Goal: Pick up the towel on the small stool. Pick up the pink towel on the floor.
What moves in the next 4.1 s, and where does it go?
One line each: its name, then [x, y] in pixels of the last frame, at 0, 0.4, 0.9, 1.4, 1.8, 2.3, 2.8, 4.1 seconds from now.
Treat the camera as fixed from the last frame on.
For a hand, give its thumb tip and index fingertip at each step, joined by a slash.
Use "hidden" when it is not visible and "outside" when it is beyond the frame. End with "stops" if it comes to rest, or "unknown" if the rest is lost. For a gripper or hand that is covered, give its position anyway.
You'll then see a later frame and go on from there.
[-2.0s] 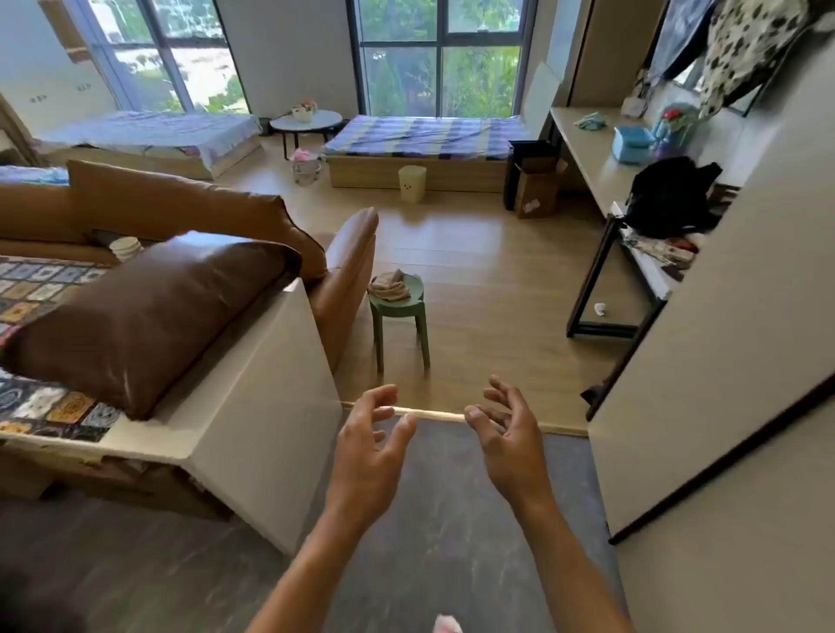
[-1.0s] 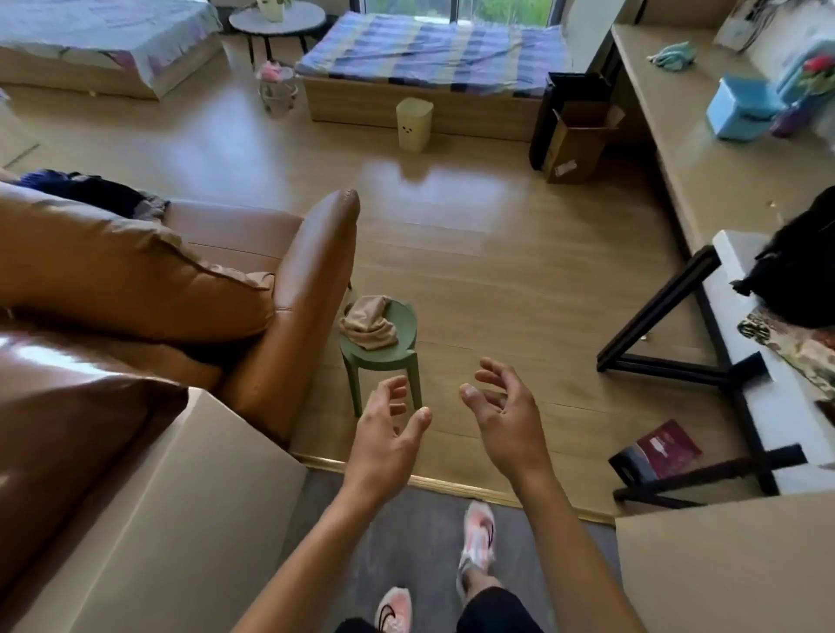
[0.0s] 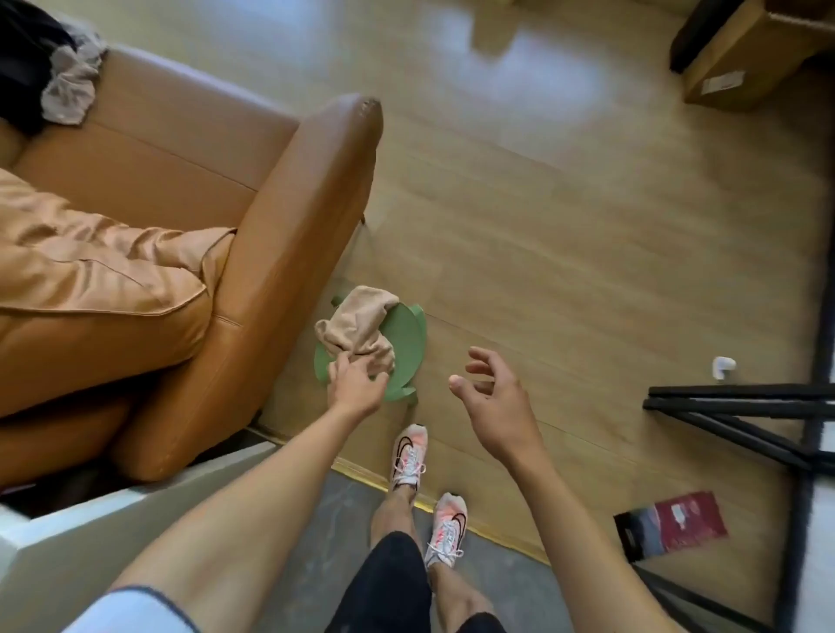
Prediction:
brown towel: [357, 326] [357, 320] [407, 308] [557, 175] outside outside outside outside
left hand: [383, 373]/[374, 361] [385, 349]/[381, 339] [401, 319]/[388, 299] [556, 136]/[587, 84] outside outside outside outside
right hand: [454, 376]/[467, 347] [443, 348]/[454, 323] [469, 288]/[477, 265] [622, 64]/[621, 33] outside outside outside outside

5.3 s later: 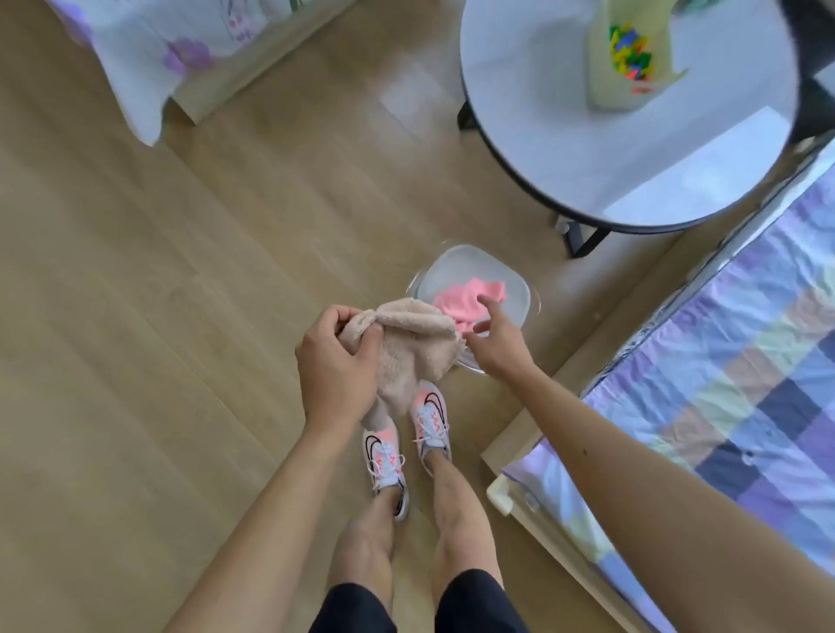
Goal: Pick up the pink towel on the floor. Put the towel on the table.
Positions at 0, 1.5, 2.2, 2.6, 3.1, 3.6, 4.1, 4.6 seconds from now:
brown towel: [407, 350] [491, 313] hidden hidden hidden hidden hidden hidden
pink towel: [467, 301] [568, 320] hidden hidden hidden hidden hidden hidden
left hand: [373, 324]/[364, 328] [486, 293]/[474, 315] unknown
right hand: [465, 332]/[478, 297] [612, 336]/[655, 300] unknown

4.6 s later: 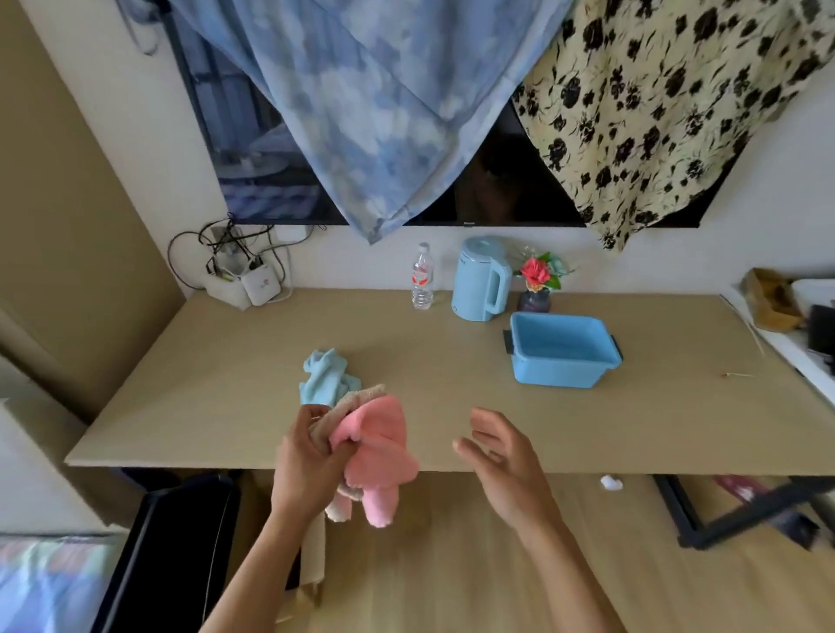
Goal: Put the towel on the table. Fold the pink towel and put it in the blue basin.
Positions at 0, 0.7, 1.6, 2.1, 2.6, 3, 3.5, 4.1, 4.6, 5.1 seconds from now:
brown towel: [337, 418] [323, 351] [296, 377] stops
pink towel: [377, 453] [341, 366] [336, 389] [392, 328] [442, 299] [448, 303] [441, 294] [432, 298] [423, 384] [422, 394]
left hand: [354, 442]/[339, 422] [324, 348]/[319, 340] [318, 385]/[326, 368] [376, 305]/[379, 301] [431, 299]/[429, 284] [427, 265]/[427, 284] [399, 284]/[418, 275] [368, 305]/[382, 295] [375, 391]/[380, 391] [381, 368]/[379, 375]
right hand: [454, 439]/[468, 409] [409, 339]/[413, 329] [397, 352]/[404, 345] [402, 342]/[404, 316] [452, 271]/[451, 285] [460, 269]/[469, 263] [470, 265]/[468, 270] [473, 296]/[473, 295] [463, 391]/[469, 391] [470, 381]/[463, 382]

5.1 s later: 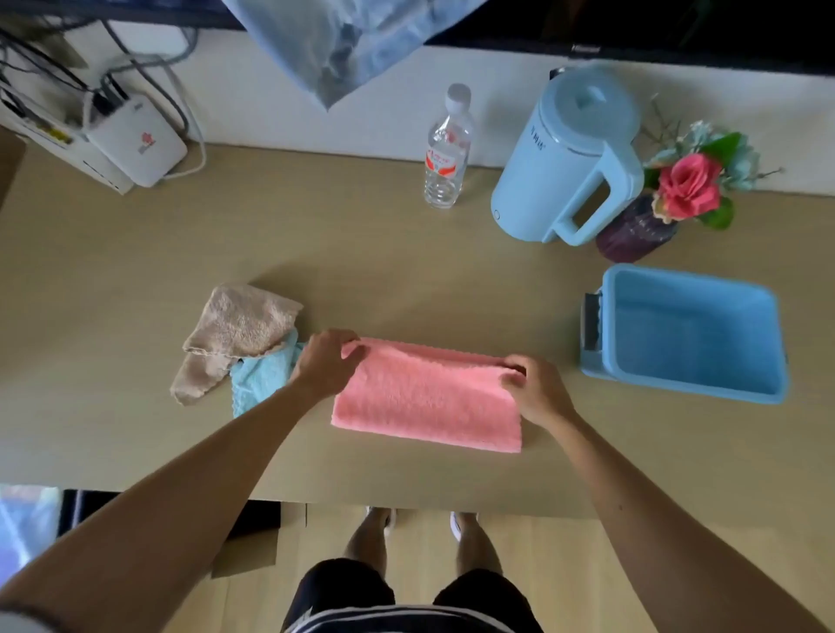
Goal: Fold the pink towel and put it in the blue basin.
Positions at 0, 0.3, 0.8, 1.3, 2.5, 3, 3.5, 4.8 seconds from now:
pink towel: [428, 395] [429, 394] [432, 388] [438, 404] [435, 396] [433, 386] [437, 385] [548, 383]
left hand: [363, 345]/[360, 354] [361, 347]/[356, 356] [398, 414]/[399, 374] [397, 409]/[434, 368] [415, 414]/[404, 431] [405, 387]/[385, 364] [434, 416]/[423, 360] [510, 396]/[513, 324]
right hand: [507, 376]/[497, 377] [507, 365]/[508, 354] [464, 413]/[473, 372] [456, 470]/[466, 430] [470, 411]/[474, 404] [462, 366]/[469, 372] [453, 418]/[466, 392] [586, 391]/[634, 359]

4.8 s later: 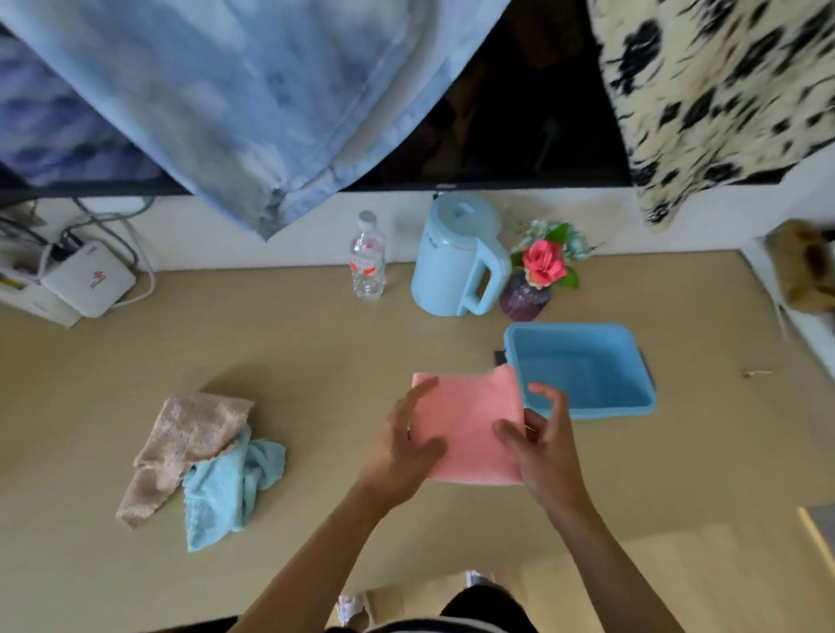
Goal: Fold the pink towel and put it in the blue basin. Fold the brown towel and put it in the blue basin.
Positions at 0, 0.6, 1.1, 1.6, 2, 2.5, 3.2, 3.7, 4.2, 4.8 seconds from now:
brown towel: [183, 444] [183, 444] [183, 444] [183, 444] [183, 444] [183, 444] [183, 444] [182, 435] [229, 424] [309, 439]
pink towel: [467, 427] [607, 366] [576, 376] [567, 386] [562, 384] [573, 378] stops
left hand: [439, 444]/[432, 384] [589, 383]/[580, 345] [564, 402]/[557, 366] [563, 408]/[550, 365] [561, 400]/[548, 362] [537, 379]/[524, 366] [270, 443]/[255, 425] [229, 450]/[216, 428] [168, 384]/[163, 373] [311, 366]/[320, 356]
right hand: [497, 427]/[524, 394] [640, 387]/[624, 354] [608, 375]/[592, 349] [590, 384]/[578, 370] [586, 385]/[571, 366] [549, 370]/[558, 346] [341, 443]/[347, 390] [307, 474]/[322, 414] [267, 455]/[293, 388] [371, 407]/[350, 403]

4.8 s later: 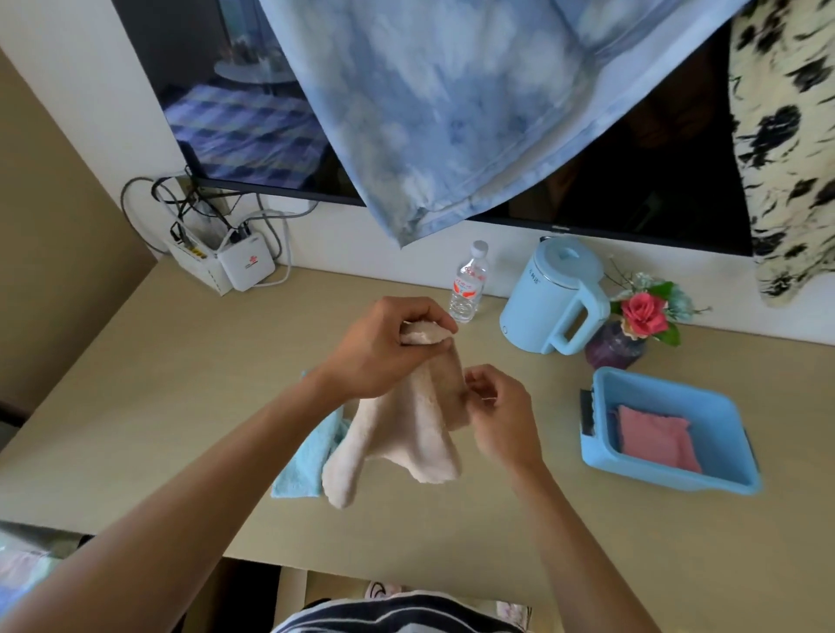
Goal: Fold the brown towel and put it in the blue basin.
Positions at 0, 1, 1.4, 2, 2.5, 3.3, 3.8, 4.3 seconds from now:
brown towel: [402, 420] [471, 384] [466, 430] [449, 505] [445, 506] [460, 495] [456, 484] [453, 465]
left hand: [444, 339]/[452, 333] [401, 319]/[408, 317] [385, 439]/[392, 439] [398, 454]/[395, 458] [392, 448]/[404, 425] [435, 476]/[468, 443] [446, 592]/[466, 519] [438, 517]/[456, 490]
right hand: [471, 398]/[456, 388] [543, 373]/[540, 364] [528, 486]/[527, 481] [529, 497]/[517, 485] [515, 476]/[517, 456] [491, 544]/[506, 515] [500, 537]/[505, 544] [491, 502]/[490, 502]

